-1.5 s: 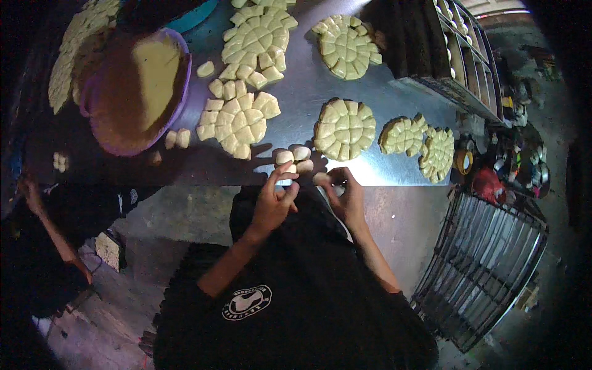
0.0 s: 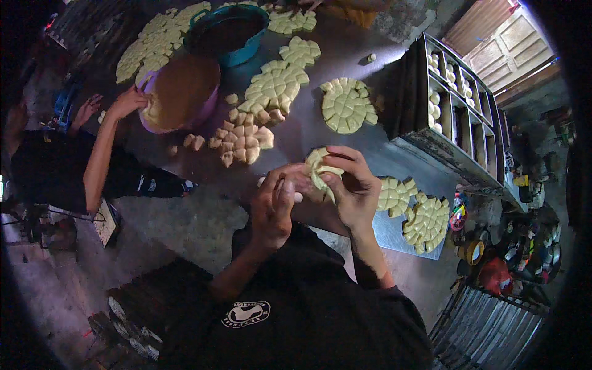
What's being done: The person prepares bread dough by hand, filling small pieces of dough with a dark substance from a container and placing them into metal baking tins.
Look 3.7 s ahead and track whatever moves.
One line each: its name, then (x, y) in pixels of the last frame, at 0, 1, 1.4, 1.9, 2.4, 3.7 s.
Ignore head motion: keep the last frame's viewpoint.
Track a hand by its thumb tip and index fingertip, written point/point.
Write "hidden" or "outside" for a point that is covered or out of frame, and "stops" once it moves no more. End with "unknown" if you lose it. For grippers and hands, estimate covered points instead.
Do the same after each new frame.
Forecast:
pale dough piece: (321, 172) (233, 98) (209, 80) (293, 130) (342, 219) (289, 189)
left hand: (289, 183)/(300, 168) (206, 100)/(209, 92) (192, 87)/(213, 80) (284, 135)/(289, 117) (328, 193)/(334, 189) (281, 184)/(288, 174)
right hand: (316, 177)/(331, 147) (212, 44)/(220, 47) (214, 67)/(225, 46) (299, 145)/(296, 130) (351, 226)/(352, 221) (299, 194)/(300, 185)

